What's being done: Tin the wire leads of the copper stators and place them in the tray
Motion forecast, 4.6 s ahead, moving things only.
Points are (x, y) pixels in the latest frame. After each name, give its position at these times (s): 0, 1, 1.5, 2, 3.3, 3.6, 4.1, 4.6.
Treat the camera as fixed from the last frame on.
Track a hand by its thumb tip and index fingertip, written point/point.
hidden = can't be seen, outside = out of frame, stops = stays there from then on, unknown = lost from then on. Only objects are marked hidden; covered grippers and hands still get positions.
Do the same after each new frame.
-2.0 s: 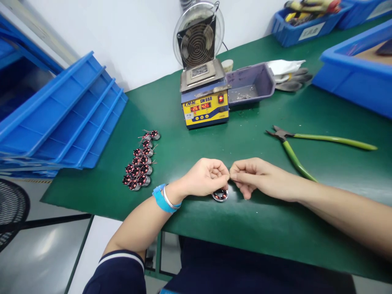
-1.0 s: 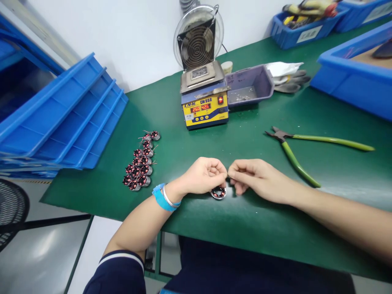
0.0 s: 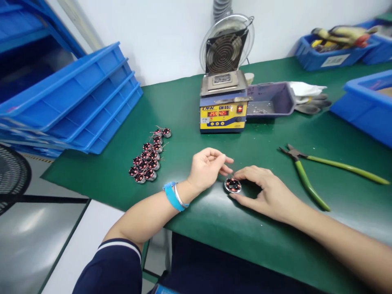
copper-wound stator: (233, 185) (215, 33) (215, 52) (215, 33) hidden hidden hidden hidden
copper-wound stator: (167, 132) (155, 135) (157, 134) (158, 134) (225, 160) (224, 160) (231, 176) (227, 177)
left hand: (225, 152)/(221, 156) (184, 139)/(173, 131) (185, 137)/(172, 131) (185, 137)/(172, 130) (227, 161)/(211, 153) (230, 163)/(222, 157) (234, 162)/(224, 155) (231, 166)/(228, 164)
right hand: (231, 192)/(232, 183) (223, 40)/(230, 53) (216, 56)/(224, 56) (225, 35)/(229, 48) outside outside (226, 162)/(227, 154) (235, 165)/(228, 154)

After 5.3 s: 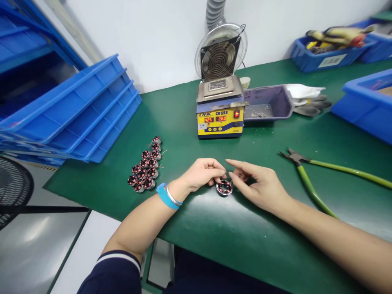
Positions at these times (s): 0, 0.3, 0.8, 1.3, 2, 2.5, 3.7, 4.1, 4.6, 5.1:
copper-wound stator: (224, 187) (223, 187) (223, 191) (225, 191) (224, 190) (225, 191) (223, 192) (224, 192) (224, 192) (223, 197)
left hand: (226, 173)/(223, 172) (226, 172)/(224, 171) (227, 179)/(226, 176) (231, 178)/(229, 174) (229, 172)/(227, 172) (229, 173)/(227, 174) (236, 176)/(228, 178) (236, 175)/(228, 176) (235, 174)/(227, 176) (241, 181)/(232, 182)
right hand: (233, 174)/(223, 163) (233, 174)/(224, 162) (232, 178)/(228, 170) (233, 174)/(228, 168) (235, 174)/(237, 174) (232, 173)/(234, 175) (235, 173)/(236, 178) (237, 175)/(230, 176) (237, 176)/(232, 179) (232, 175)/(236, 187)

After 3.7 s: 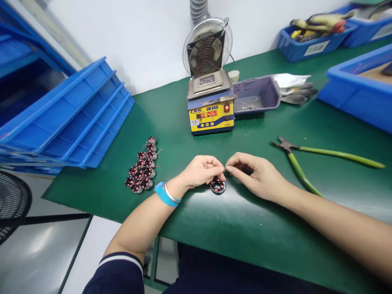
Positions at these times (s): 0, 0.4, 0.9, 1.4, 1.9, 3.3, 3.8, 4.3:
left hand: (229, 168)/(222, 171) (228, 167)/(221, 169) (227, 166)/(221, 169) (233, 173)/(226, 175) (232, 175)/(225, 175) (233, 176)/(223, 177) (231, 174)/(222, 176) (228, 174)/(223, 175)
right hand: (228, 165)/(229, 171) (230, 168)/(223, 169) (229, 168)/(225, 172) (224, 168)/(230, 179) (225, 170)/(230, 181) (225, 174)/(229, 183) (225, 172)/(229, 184) (239, 161)/(241, 167)

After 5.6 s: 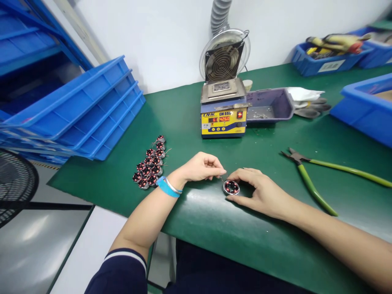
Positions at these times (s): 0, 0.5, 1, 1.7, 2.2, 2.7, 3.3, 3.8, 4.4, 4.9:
copper-wound stator: (232, 188) (249, 136) (237, 37) (221, 64) (226, 55) (228, 56) (343, 58) outside hidden hidden
copper-wound stator: (153, 180) (153, 180) (153, 180) (153, 180) (153, 180) (153, 180) (153, 180) (153, 180) (160, 181) (240, 174)
left hand: (229, 172)/(220, 171) (221, 153)/(216, 154) (220, 156)/(218, 155) (220, 157)/(216, 154) (219, 156)/(216, 154) (219, 157)/(216, 154) (218, 157)/(216, 155) (227, 166)/(224, 161) (167, 183)/(160, 176) (236, 177)/(233, 171)
right hand: (228, 192)/(228, 184) (236, 146)/(238, 137) (224, 48)/(227, 55) (215, 70)/(222, 69) (221, 55)/(227, 63) (222, 59)/(227, 65) (329, 62)/(322, 65) outside (305, 175)/(304, 166) (237, 185)/(240, 156)

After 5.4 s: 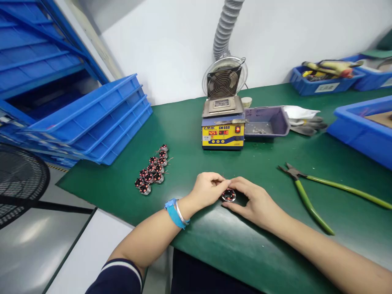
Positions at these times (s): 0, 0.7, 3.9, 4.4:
copper-wound stator: (228, 195) (231, 194) (230, 201) (235, 201)
left hand: (232, 182)/(230, 188) (235, 175)/(226, 178) (239, 189)/(236, 186) (238, 185)/(235, 186)
right hand: (225, 199)/(224, 191) (226, 198)/(233, 195) (245, 186)/(240, 177) (243, 184)/(240, 180)

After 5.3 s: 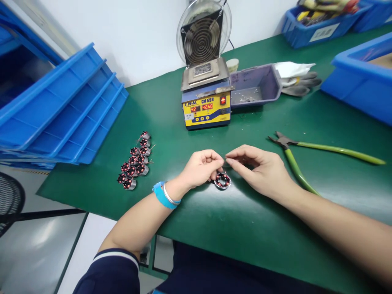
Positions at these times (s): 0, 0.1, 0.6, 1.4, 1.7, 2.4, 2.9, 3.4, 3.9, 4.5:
left hand: (225, 160)/(222, 163) (224, 160)/(222, 163) (229, 162)/(224, 166) (224, 164)/(221, 165) (225, 164)/(222, 165) (230, 167)/(223, 169) (227, 161)/(221, 165) (227, 160)/(221, 163) (223, 162)/(221, 164) (224, 165)/(221, 167)
right hand: (228, 159)/(227, 160) (228, 160)/(224, 161) (229, 162)/(222, 161) (226, 166)/(221, 161) (231, 165)/(226, 165) (229, 164)/(226, 166) (233, 155)/(233, 159) (229, 164)/(221, 164) (230, 166)/(225, 166) (229, 168)/(226, 171)

